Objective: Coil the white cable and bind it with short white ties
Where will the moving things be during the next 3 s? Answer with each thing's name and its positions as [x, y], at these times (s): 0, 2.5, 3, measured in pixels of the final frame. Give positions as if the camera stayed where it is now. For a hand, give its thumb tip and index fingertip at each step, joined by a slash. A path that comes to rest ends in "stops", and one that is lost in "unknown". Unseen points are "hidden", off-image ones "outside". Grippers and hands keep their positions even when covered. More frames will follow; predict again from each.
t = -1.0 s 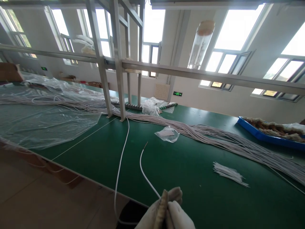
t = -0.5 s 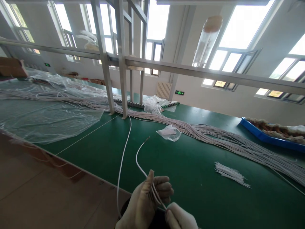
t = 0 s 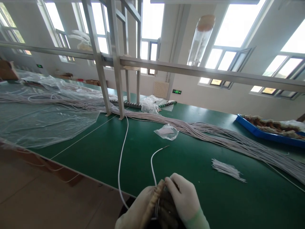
white cable: [156, 194] [134, 188] [146, 180]
left hand: [161, 203]/[162, 202] [134, 170]/[144, 172] [154, 174]/[159, 174]

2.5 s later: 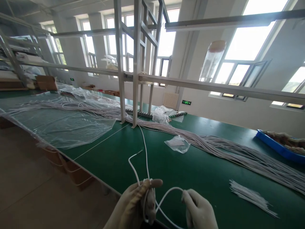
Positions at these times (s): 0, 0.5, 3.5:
white cable: [149, 198] [159, 192] [164, 199]
left hand: [150, 179]/[158, 183] [167, 187]/[171, 189] [160, 186]/[169, 188]

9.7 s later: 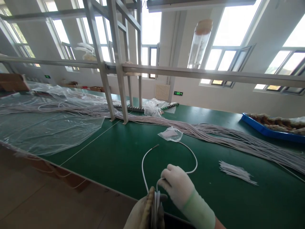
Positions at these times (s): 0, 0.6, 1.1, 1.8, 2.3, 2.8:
white cable: [156, 207] [149, 200] [162, 206] [169, 214] [171, 212] [172, 218]
left hand: [154, 190]/[161, 204] [143, 179]/[152, 189] [162, 220]/[156, 191] [171, 194]/[176, 204] [172, 205]/[172, 188] [176, 201]/[176, 193]
right hand: [162, 182]/[162, 185] [173, 201]/[166, 200] [171, 201]/[171, 184] [176, 206]/[172, 194] [176, 202]/[179, 184] [179, 199]/[169, 197]

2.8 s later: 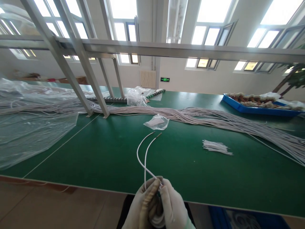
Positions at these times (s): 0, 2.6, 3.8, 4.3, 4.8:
right hand: [164, 185]/[155, 185] [218, 151]/[218, 151] [216, 153]/[216, 153] [208, 150]/[210, 152] [193, 169]/[187, 168]

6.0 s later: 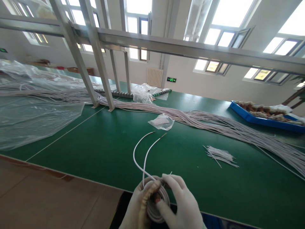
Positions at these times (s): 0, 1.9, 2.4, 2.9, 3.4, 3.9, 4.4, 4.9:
short white tie: [168, 178] [167, 183] [162, 188] [165, 189] [168, 191] [169, 188] [169, 189] [169, 190]
left hand: [161, 199]/[161, 185] [158, 188]/[158, 184] [159, 189]/[161, 185] [170, 194]/[166, 191] [162, 189]/[162, 188] [164, 187]/[162, 184] [168, 192]/[163, 179] [164, 189]/[164, 178]
right hand: [161, 201]/[161, 178] [171, 180]/[169, 180] [164, 188]/[162, 187] [171, 188]/[174, 197] [170, 195]/[166, 193] [171, 182]/[170, 185] [168, 188]/[175, 195] [170, 188]/[172, 197]

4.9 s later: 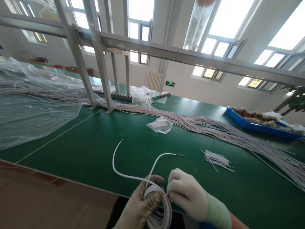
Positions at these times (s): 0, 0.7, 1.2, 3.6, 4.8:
white cable: [158, 207] [152, 192] [162, 188] hidden hidden
short white tie: [167, 195] [159, 178] hidden hidden hidden
left hand: [162, 193]/[162, 182] [150, 178]/[155, 172] unknown
right hand: [168, 192]/[170, 202] [155, 201]/[152, 201] [163, 198]/[157, 191] [207, 158]/[208, 158] [211, 159]/[212, 159]

